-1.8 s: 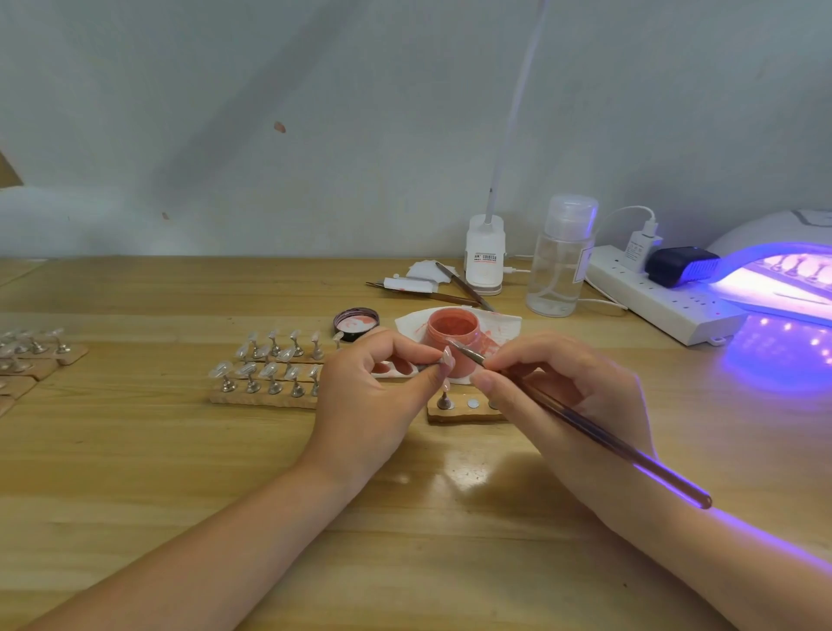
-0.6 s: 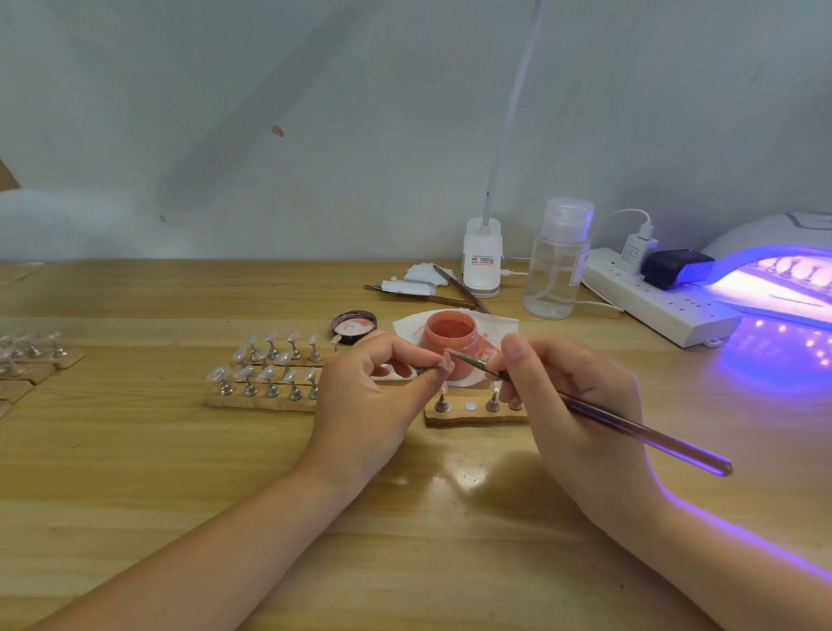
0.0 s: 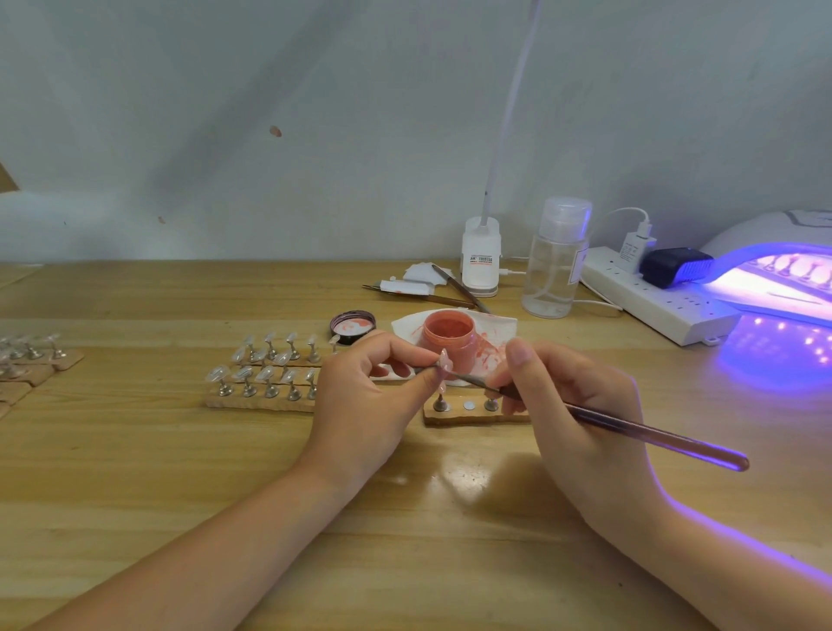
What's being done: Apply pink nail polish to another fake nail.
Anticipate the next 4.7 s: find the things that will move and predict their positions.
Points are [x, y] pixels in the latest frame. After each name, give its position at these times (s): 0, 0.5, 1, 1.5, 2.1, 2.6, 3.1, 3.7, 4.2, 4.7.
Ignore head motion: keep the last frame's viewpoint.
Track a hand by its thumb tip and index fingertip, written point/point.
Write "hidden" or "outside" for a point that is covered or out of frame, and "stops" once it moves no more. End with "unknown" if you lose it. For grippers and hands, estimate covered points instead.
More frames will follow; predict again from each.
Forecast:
brown-handled nail brush: [598, 419] [596, 421] [609, 374] [579, 354] [575, 357] [603, 349] [606, 373] [614, 383] [615, 386] [617, 380]
left hand: [451, 368]/[445, 368] [452, 364]/[444, 366] [453, 365]/[442, 354] [470, 374]/[463, 360] [468, 374]/[467, 358] [457, 366]/[458, 349] stops
right hand: [511, 343]/[489, 384] [515, 342]/[488, 388] [519, 322]/[523, 330] [519, 306]/[517, 355] [519, 310]/[518, 356] [532, 312]/[532, 338] [496, 332]/[525, 359] [516, 325]/[542, 379] [507, 322]/[541, 380] [515, 316]/[540, 368]

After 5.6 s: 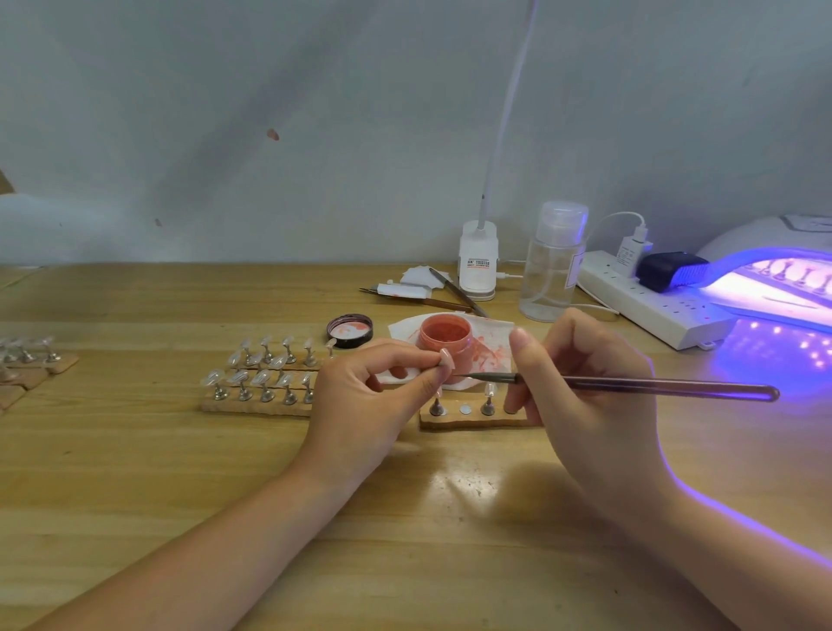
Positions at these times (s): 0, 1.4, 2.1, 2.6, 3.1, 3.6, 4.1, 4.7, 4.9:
brown-handled nail brush: [616, 385] [580, 395] [554, 378] [538, 398] [553, 396] [547, 402] [554, 399] [637, 382] [643, 270]
fake nail on metal stand: [445, 362] [449, 364] [473, 358] [469, 397] stops
fake nail on metal stand: [487, 402] [487, 402] [487, 402] [487, 402] [487, 402] [496, 394] [492, 370] [457, 354] [450, 347]
left hand: [455, 369]/[458, 360] [465, 376]/[461, 366] [481, 395]/[477, 357] [476, 419]/[457, 360] [471, 420]/[458, 371] [467, 419]/[457, 373] [513, 417]/[485, 371] [454, 374]/[466, 357] [448, 369]/[460, 357]
right hand: [510, 332]/[536, 379] [504, 328]/[492, 336] [465, 366]/[488, 340] [460, 399]/[470, 370] [469, 409]/[481, 367] [478, 406]/[482, 378] [467, 381]/[481, 349] [582, 281]/[513, 281] [607, 196]/[511, 245]

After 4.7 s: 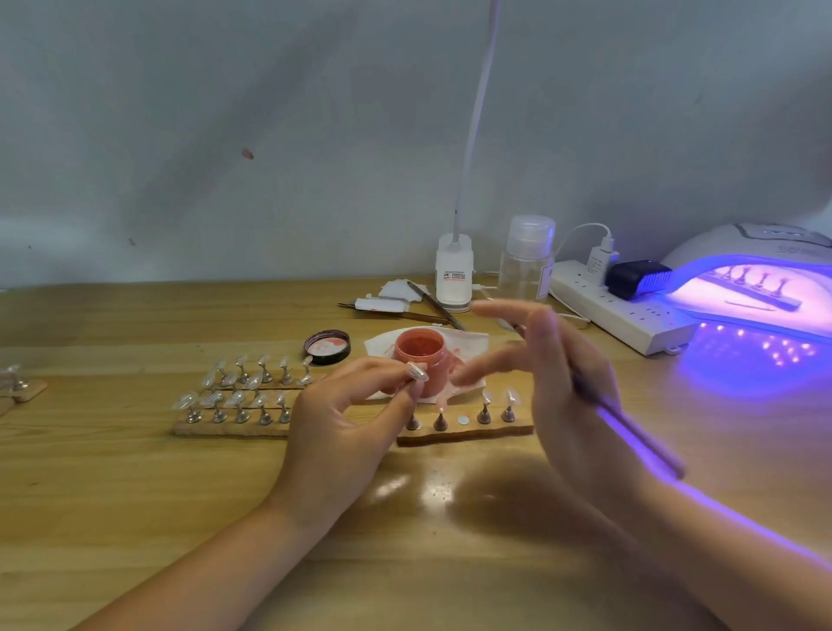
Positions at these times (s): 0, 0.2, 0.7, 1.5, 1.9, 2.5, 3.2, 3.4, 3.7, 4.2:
brown-handled nail brush: [590, 394] [596, 285] [454, 279] [496, 279] [518, 283] [541, 357] [539, 386] [546, 391] [539, 381] [541, 377]
fake nail on metal stand: [416, 375] [411, 367] [399, 363] [404, 365] [404, 366] stops
left hand: [424, 389]/[434, 373] [418, 384]/[429, 372] [412, 378]/[418, 360] stops
right hand: [536, 298]/[474, 299] [560, 216]/[474, 263] [397, 275]/[435, 298] [455, 254]/[478, 289] [482, 254]/[497, 289] [487, 295]/[453, 317] [484, 322]/[446, 357] [491, 324]/[451, 369] [486, 317]/[445, 353] [498, 313]/[451, 356]

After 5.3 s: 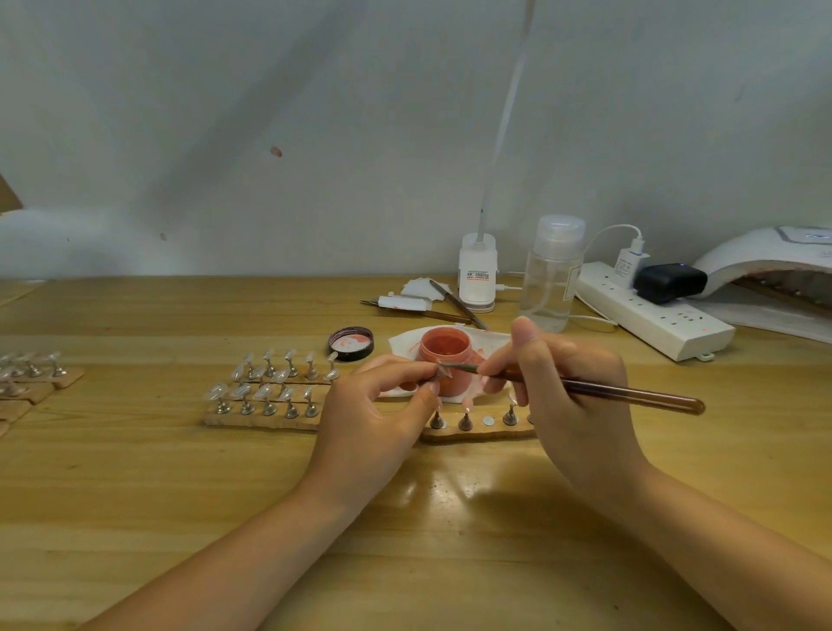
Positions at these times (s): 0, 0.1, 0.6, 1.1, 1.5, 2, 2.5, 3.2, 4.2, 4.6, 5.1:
brown-handled nail brush: [573, 385] [596, 385] [600, 385] [604, 381] [601, 380] [574, 409] [574, 402] [598, 397] [594, 397] [601, 389] [552, 399]
right hand: [517, 323]/[475, 365] [536, 320]/[491, 376] [547, 319]/[492, 377] [551, 310]/[500, 374] [563, 305]/[510, 358] [523, 338]/[475, 376] [525, 336]/[474, 374] [541, 322]/[492, 388] [552, 326]/[490, 384] [540, 317]/[492, 391] [476, 345]/[470, 333]

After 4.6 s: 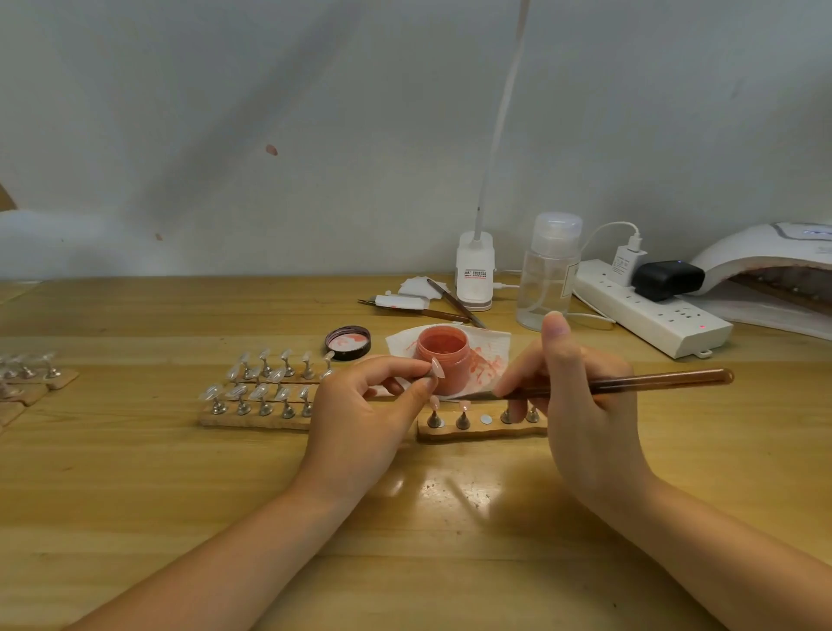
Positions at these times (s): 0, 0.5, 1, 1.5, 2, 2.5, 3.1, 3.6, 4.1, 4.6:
brown-handled nail brush: [599, 386] [550, 396] [552, 421] [558, 411] [561, 412] [566, 418] [576, 421] [575, 417] [572, 412] [579, 405]
right hand: [537, 314]/[490, 389] [473, 343]/[467, 330] [492, 356]/[450, 391] [507, 345]/[456, 387] [506, 347]/[459, 392] [501, 349]/[463, 395] [529, 342]/[472, 399] [516, 339]/[469, 390] [513, 341]/[467, 388] [530, 336]/[473, 385]

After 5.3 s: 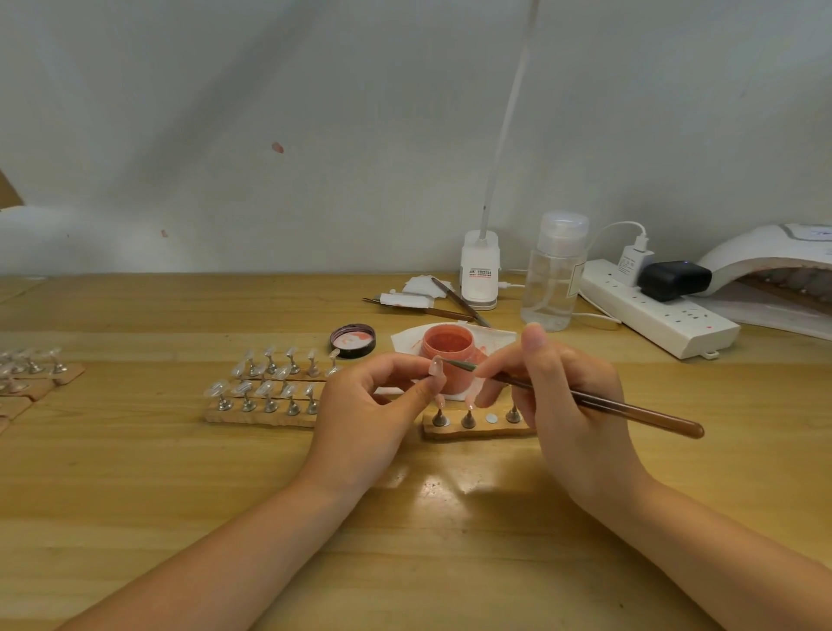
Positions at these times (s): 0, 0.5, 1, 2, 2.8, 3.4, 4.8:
brown-handled nail brush: [573, 396] [572, 395] [573, 399] [570, 406] [539, 388] [525, 398] [554, 406]
fake nail on metal stand: [435, 368] [435, 368] [438, 370] [443, 369] [452, 369] [460, 373] [497, 404]
left hand: [449, 373]/[450, 369] [449, 377]/[447, 369] [448, 374]/[451, 369] [445, 379]/[452, 368] [458, 383]/[477, 364] [474, 392]/[485, 362] [472, 428]/[465, 376]
right hand: [521, 334]/[471, 379] [518, 324]/[472, 379] [520, 327]/[474, 379] [519, 341]/[467, 382] [461, 369]/[478, 321] [449, 380]/[462, 332] [484, 411]/[487, 368]

